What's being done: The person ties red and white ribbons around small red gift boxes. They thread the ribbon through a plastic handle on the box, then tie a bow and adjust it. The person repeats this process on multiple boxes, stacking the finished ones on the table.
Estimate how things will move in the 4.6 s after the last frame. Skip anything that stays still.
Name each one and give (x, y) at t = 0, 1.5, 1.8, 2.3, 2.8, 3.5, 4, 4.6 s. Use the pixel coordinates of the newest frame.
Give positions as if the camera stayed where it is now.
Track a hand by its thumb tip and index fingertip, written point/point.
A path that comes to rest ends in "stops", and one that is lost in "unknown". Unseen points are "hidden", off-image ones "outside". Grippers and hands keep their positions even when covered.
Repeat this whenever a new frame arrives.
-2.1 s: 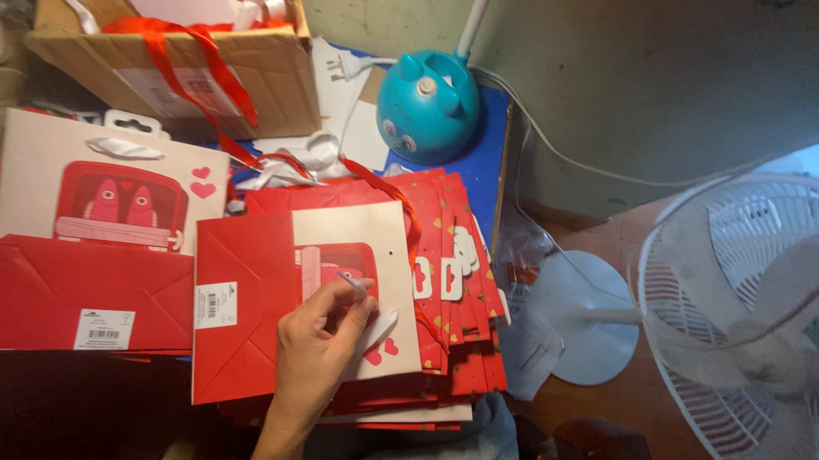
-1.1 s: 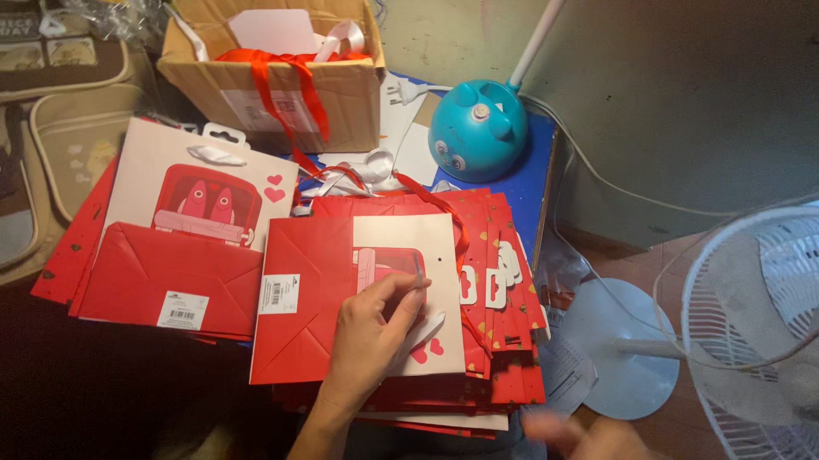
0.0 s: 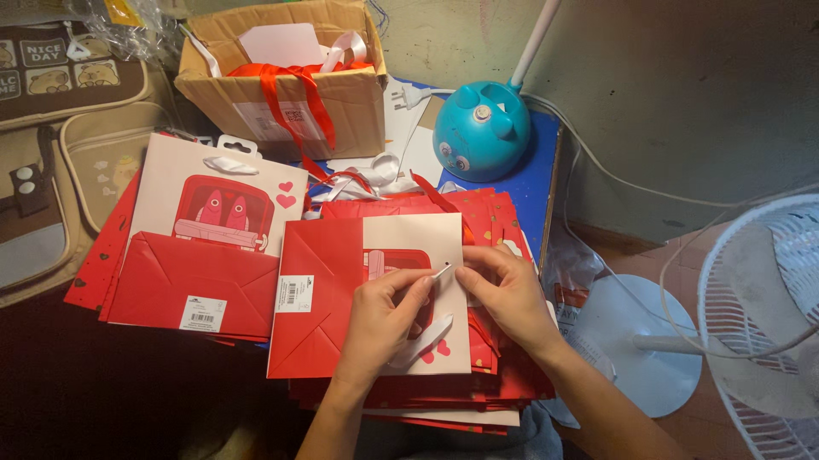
left hand: (427, 281)/(438, 274) (444, 280)/(439, 288) (445, 281)/(441, 289) (444, 289)/(447, 303) (437, 283)/(439, 305) (431, 282)/(436, 303) (432, 282)/(439, 301) (435, 274)/(438, 295)
right hand: (458, 273)/(454, 250) (469, 285)/(456, 268) (462, 279)/(455, 265) (468, 269)/(466, 265) (464, 270)/(458, 259) (459, 280)/(454, 265) (460, 281)/(455, 265) (453, 276)/(453, 265)

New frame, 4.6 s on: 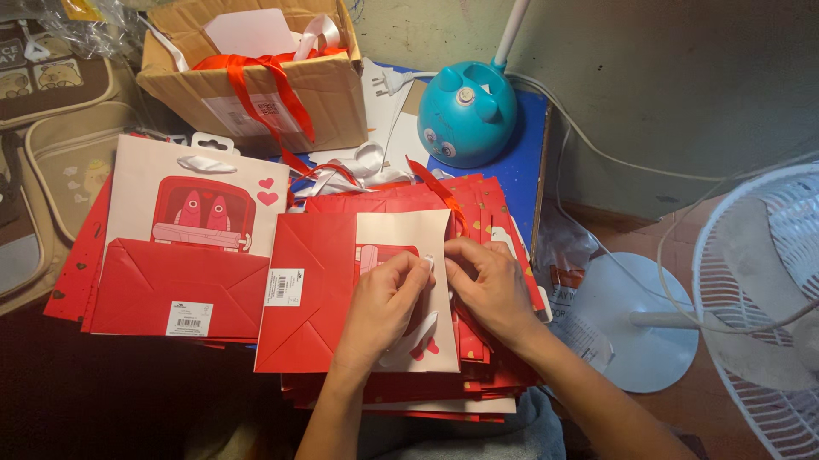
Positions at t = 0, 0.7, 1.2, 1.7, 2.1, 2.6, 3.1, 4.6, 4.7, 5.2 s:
cream and red "Packed with Love" gift bag: (360, 293) (361, 292) (362, 293) (363, 291) (363, 290) (358, 291) (352, 276) (359, 262) (355, 258) (352, 262)
white satin ribbon: (425, 313) (436, 270) (437, 260) (462, 243) (474, 238) (493, 250) (418, 247) hidden hidden hidden
left hand: (424, 263)/(428, 284) (420, 279)/(425, 297) (407, 267)/(419, 287) (417, 268)/(422, 278) (420, 267)/(419, 255) (458, 311)/(433, 254) (405, 304)/(385, 250) (439, 274)/(434, 239) (453, 277)/(439, 234) (463, 293)/(424, 238)
right hand: (443, 264)/(443, 253) (507, 233)/(495, 235) (554, 210)/(539, 209) (578, 196)/(564, 197) (613, 188)/(600, 188) (594, 204)/(574, 204) (432, 312)/(416, 302) (465, 282)/(462, 289) (481, 263)/(480, 278) (366, 162)/(373, 168)

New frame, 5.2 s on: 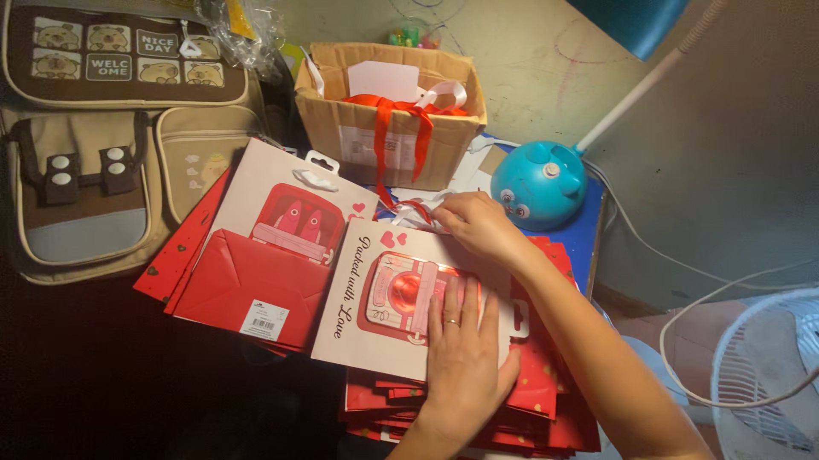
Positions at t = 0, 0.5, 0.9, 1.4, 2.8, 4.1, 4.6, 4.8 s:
cream and red "Packed with Love" gift bag: (416, 304) (413, 303) (424, 311) (421, 319) (416, 315) (405, 320) stops
white satin ribbon: (429, 208) (439, 212) (441, 215) (500, 294) (562, 357) (557, 350) (545, 350) (452, 359)
left hand: (514, 353)/(487, 294) (510, 361)/(494, 316) (516, 348)/(507, 322) (492, 324)/(501, 316) (518, 374)/(496, 335) (458, 367)/(467, 353) (436, 332)/(438, 334) (445, 340)/(451, 337)
right hand: (438, 213)/(439, 219) (482, 258)/(470, 243) (446, 245)/(439, 234) (490, 360)/(491, 356) (665, 345)/(650, 344) (484, 372)/(475, 361) (480, 374)/(475, 355) (483, 373)/(476, 353)

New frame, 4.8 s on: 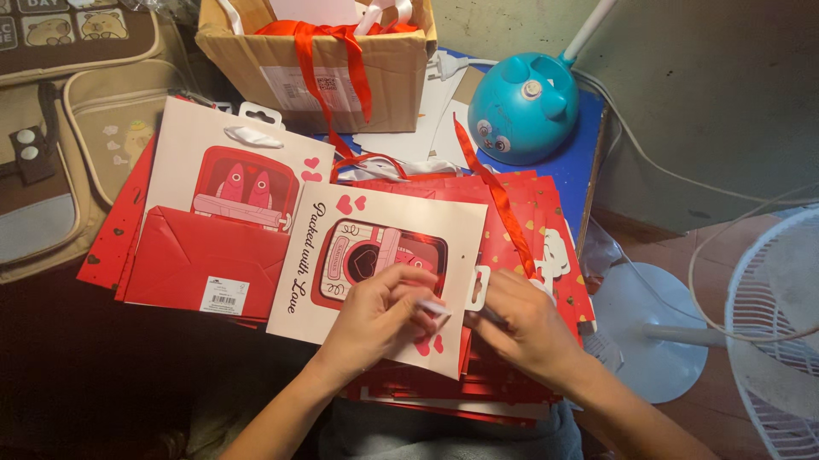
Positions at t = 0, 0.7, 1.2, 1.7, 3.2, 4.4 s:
cream and red "Packed with Love" gift bag: (377, 276) (378, 276) (379, 276) (377, 273) (384, 295) (378, 299)
white satin ribbon: (434, 308) (414, 300) (403, 274) (400, 267) (323, 255) (441, 285)
left hand: (423, 290)/(433, 285) (428, 298)/(430, 299) (408, 279)/(425, 263) (415, 277)/(421, 277) (248, 200)/(267, 199) (444, 281)/(447, 260)
right hand: (468, 320)/(459, 299) (472, 321)/(457, 297) (476, 325)/(462, 302) (474, 320)/(467, 307) (492, 305)/(501, 309) (482, 315)/(469, 282)

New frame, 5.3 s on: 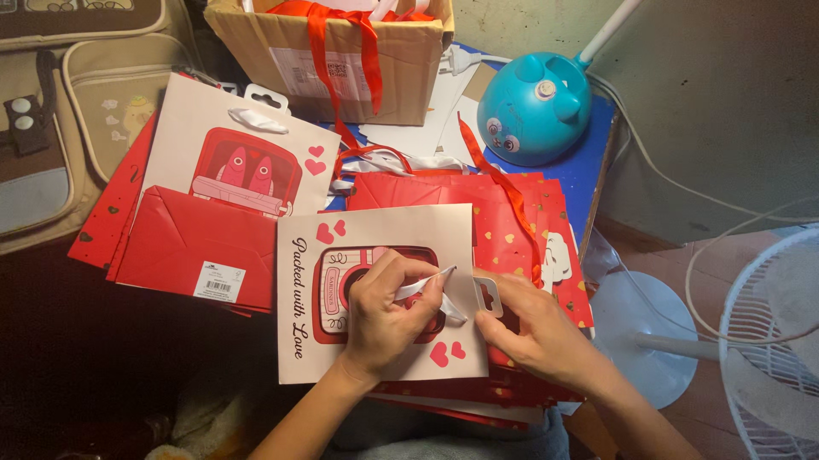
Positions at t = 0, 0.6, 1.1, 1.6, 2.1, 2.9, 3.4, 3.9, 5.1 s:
cream and red "Packed with Love" gift bag: (380, 295) (385, 302) (394, 309) (397, 307) (397, 307) (389, 293) stops
white satin ribbon: (433, 287) (442, 302) (453, 301) (477, 284) (477, 280) (467, 256) (504, 255) (503, 250) (490, 265)
left hand: (440, 277)/(434, 275) (451, 288)/(447, 282) (454, 299)/(443, 256) (428, 286)/(422, 243) (456, 300)/(455, 268) (407, 271)/(416, 240) (449, 287)/(460, 255) (460, 290)/(460, 255) (517, 340)/(503, 281)
right hand: (480, 318)/(466, 275) (507, 316)/(477, 283) (493, 293)/(479, 286) (590, 226)/(572, 221) (606, 227)/(583, 223) (612, 221)/(593, 221) (664, 211)/(647, 212) (598, 247)/(600, 205) (537, 250)/(531, 244)

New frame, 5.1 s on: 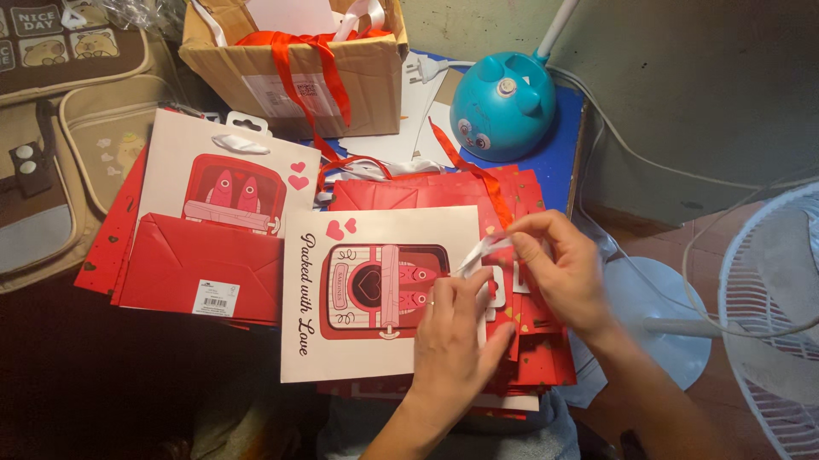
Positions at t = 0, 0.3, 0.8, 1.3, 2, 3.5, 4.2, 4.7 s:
cream and red "Packed with Love" gift bag: (381, 294) (382, 296) (377, 287) (395, 266) (389, 245) (208, 211) (218, 232) (218, 232)
white satin ribbon: (476, 257) (506, 244) (448, 288) (458, 278) (473, 239) (254, 143) (255, 160) (255, 160)
red gift bag with gold hearts: (428, 220) (428, 220) (428, 220) (428, 220) (428, 220) (428, 220) (410, 257) (384, 269)
left hand: (506, 326)/(485, 269) (482, 311)/(471, 260) (457, 322)/(447, 268) (464, 335)/(460, 286) (416, 269)/(412, 241) (284, 267)/(184, 252) (549, 324)/(490, 231) (493, 306)/(452, 240)
right hand: (520, 238)/(514, 233) (591, 247)/(573, 228) (499, 289)/(473, 269) (482, 352)/(466, 330) (492, 259)/(509, 187) (391, 305)/(363, 266) (539, 234)/(532, 208) (495, 286)/(485, 261)

